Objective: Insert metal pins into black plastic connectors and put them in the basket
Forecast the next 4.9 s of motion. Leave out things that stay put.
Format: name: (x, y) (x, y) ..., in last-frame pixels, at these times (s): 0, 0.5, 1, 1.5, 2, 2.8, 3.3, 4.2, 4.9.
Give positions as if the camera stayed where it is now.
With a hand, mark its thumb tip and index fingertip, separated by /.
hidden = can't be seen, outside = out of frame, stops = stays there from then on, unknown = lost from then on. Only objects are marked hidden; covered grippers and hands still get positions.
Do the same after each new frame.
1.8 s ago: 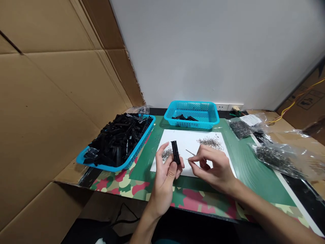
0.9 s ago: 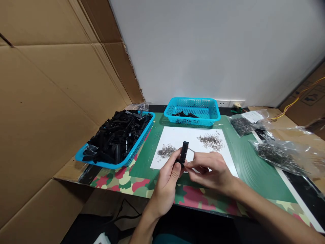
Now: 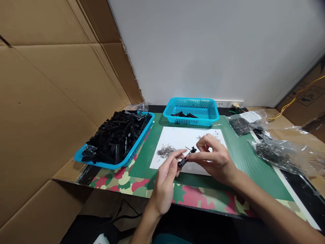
black plastic connector: (187, 157) (188, 157) (193, 163) (193, 163) (187, 167) (184, 172) (178, 152) (188, 155) (188, 155)
thin metal pick tool: (189, 149) (189, 149) (193, 149) (200, 141) (191, 151) (190, 155) (195, 149) (191, 150) (191, 150)
left hand: (175, 159)/(183, 151) (185, 165)/(183, 160) (187, 169)/(188, 165) (188, 169)/(189, 165) (187, 170)/(190, 165) (188, 170)/(190, 171) (175, 159)/(173, 158) (186, 167)/(193, 160) (186, 167)/(194, 161)
right hand: (193, 153)/(187, 159) (193, 154)/(189, 157) (197, 151)/(198, 152) (198, 146)/(199, 148) (190, 159)/(191, 158) (192, 161)/(192, 166) (200, 152)/(191, 147) (211, 150)/(211, 151) (212, 150)/(210, 152)

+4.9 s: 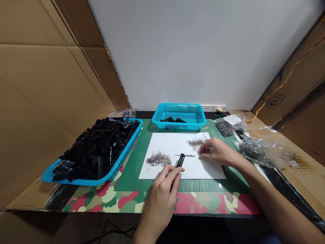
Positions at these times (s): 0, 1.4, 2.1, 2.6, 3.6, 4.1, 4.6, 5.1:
black plastic connector: (180, 162) (181, 166) (175, 167) (173, 164) (183, 175) stops
left hand: (178, 175)/(186, 168) (181, 173)/(187, 173) (177, 169)/(178, 180) (174, 168)/(178, 175) (184, 180)/(187, 174) (182, 179)/(186, 173) stops
right hand: (203, 154)/(200, 157) (186, 171)/(187, 173) (181, 170)/(181, 172) (178, 173)/(178, 175) (192, 168)/(193, 171) (192, 167)/(191, 171) (190, 163)/(191, 167) (196, 157)/(198, 161)

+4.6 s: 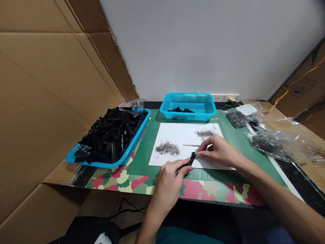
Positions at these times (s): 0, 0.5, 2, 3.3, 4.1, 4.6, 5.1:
black plastic connector: hidden hidden hidden hidden (124, 106) (145, 124) (183, 161)
thin metal pick tool: (192, 145) (194, 145) (199, 143) (193, 147) stops
left hand: (188, 165)/(192, 159) (188, 166)/(192, 159) (186, 162)/(190, 158) (135, 118)/(133, 114) (128, 108)/(126, 99) (143, 118)/(139, 125) (185, 146)/(186, 147)
right hand: (198, 152)/(198, 156) (204, 147)/(206, 150) (193, 149)/(195, 154) (196, 148)/(200, 150) (211, 135)/(212, 139) (210, 145)/(209, 148) (203, 147)/(205, 146)

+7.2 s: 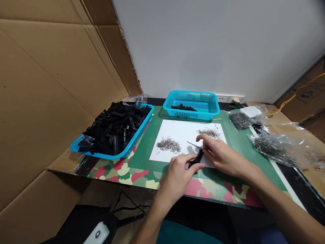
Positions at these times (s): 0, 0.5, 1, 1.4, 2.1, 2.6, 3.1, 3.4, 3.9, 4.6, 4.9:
thin metal pick tool: (196, 146) (196, 146) (196, 146) (196, 148) (206, 142) (205, 148) (205, 150) (205, 151) (207, 141) stops
right hand: (206, 151)/(196, 144) (205, 156)/(192, 147) (207, 148)/(200, 147) (206, 149)/(207, 151) (211, 147)/(213, 152) (204, 151)/(205, 156) (205, 152)/(206, 156) (206, 153)/(207, 158) (206, 140)/(201, 140) (203, 144)/(205, 147) (202, 145)/(205, 148)

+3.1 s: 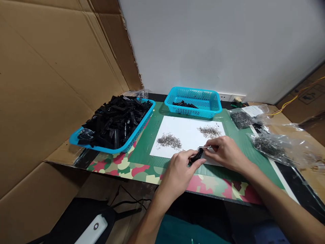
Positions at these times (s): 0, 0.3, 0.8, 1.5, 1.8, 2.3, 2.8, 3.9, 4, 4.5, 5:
black plastic connector: (197, 156) (197, 156) (197, 155) (198, 154) (198, 155) (199, 153) (198, 152) (192, 141) (192, 141) (191, 141) (157, 132)
thin metal pick tool: (206, 147) (206, 148) (209, 138) (209, 136) (209, 137) (208, 138) (212, 133) (202, 147) stops
left hand: (205, 159)/(202, 159) (205, 158)/(203, 158) (205, 159)/(202, 155) (204, 157)/(204, 156) (205, 160)/(205, 156) (199, 157)/(205, 158) (201, 153)/(201, 159) (195, 149)/(199, 153) (196, 150)/(200, 153) (196, 150)/(199, 151) (160, 141)/(167, 145)
right hand: (205, 149)/(206, 153) (206, 150)/(206, 155) (207, 137)/(202, 137) (203, 141)/(206, 144) (203, 141)/(206, 144) (203, 141)/(205, 145) (205, 136)/(204, 139) (207, 138)/(204, 140) (207, 138)/(205, 141) (200, 140)/(200, 145) (199, 138)/(197, 139)

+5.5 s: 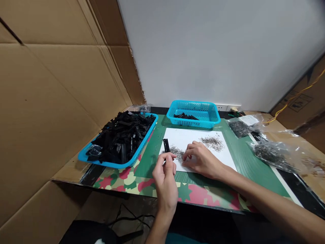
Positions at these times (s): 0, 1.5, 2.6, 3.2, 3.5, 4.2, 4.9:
black plastic connector: (167, 148) (179, 147) (182, 151) (187, 153) (190, 152) (190, 158) (194, 153)
left hand: (170, 155)/(175, 160) (183, 154)/(185, 156) (187, 157)/(176, 145) (189, 159)/(189, 148) (192, 159)/(192, 150) (193, 161)/(185, 150) (191, 158)/(186, 154)
right hand: (182, 163)/(183, 164) (189, 155)/(185, 156) (193, 157)/(190, 159) (194, 159)/(190, 162) (192, 161)/(192, 164) (195, 156)/(192, 160) (208, 157)/(211, 157)

